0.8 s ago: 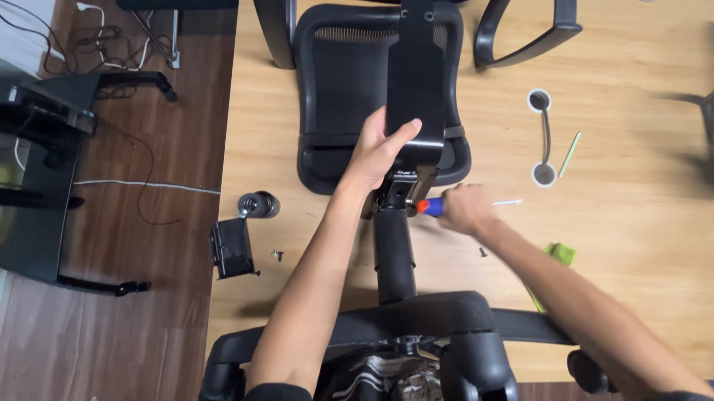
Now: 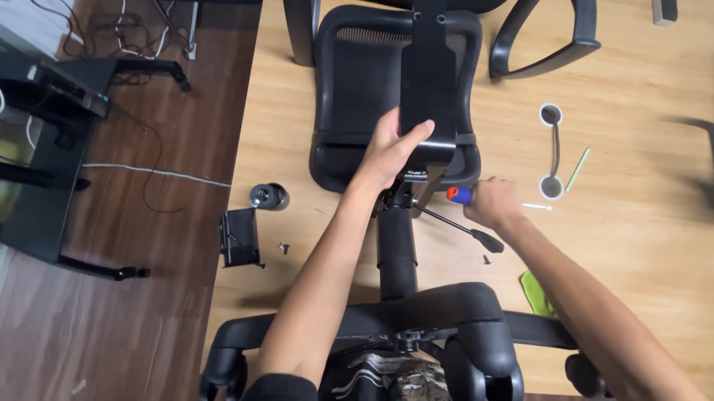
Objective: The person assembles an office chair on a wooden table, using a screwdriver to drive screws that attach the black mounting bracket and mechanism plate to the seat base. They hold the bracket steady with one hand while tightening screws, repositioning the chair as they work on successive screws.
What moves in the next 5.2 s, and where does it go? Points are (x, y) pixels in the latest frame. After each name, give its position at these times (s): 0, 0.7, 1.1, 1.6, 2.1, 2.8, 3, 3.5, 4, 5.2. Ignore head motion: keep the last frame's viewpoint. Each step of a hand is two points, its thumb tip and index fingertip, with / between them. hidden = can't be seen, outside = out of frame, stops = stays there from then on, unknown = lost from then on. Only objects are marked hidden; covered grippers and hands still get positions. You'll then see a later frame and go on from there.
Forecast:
blue and orange screwdriver: (475, 198) (467, 197) (446, 203) (444, 206) (438, 205) (470, 218) (460, 222) (435, 230) (400, 177) (351, 206)
wheeled chair base with black mounting bracket: (411, 184) (410, 183) (410, 182) (406, 180) (401, 183) (401, 193) (406, 195) (423, 210) (423, 210) (412, 180)
left hand: (431, 122)/(433, 107) (429, 121)/(432, 108) (428, 121)/(430, 108) (424, 118)/(426, 106) (423, 119)/(427, 108) (420, 112)/(425, 106) (424, 113)/(428, 108) (402, 134)/(383, 142) (396, 176)/(397, 166) (366, 219)/(350, 206)
right hand: (468, 207)/(476, 206) (459, 204)/(466, 202) (439, 204)/(454, 208) (438, 216)/(447, 211) (435, 210)/(443, 208) (467, 226)/(470, 225) (455, 228)/(464, 228) (431, 240)/(439, 235) (385, 196)/(383, 175) (435, 119)/(431, 135)

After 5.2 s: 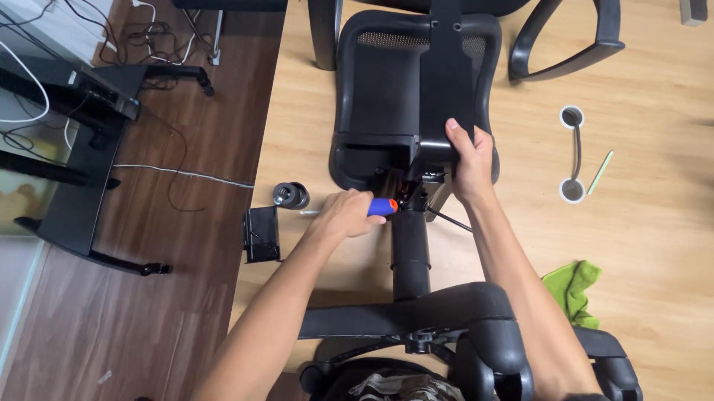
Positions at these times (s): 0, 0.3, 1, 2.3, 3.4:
left hand: (382, 221)/(367, 207) (377, 211)/(371, 205) (365, 204)/(363, 197) (361, 212)/(359, 204) (380, 217)/(374, 209)
right hand: (453, 122)/(449, 137) (455, 133)/(448, 145) (461, 136)/(452, 149) (476, 138)/(471, 156) (476, 142)/(469, 155)

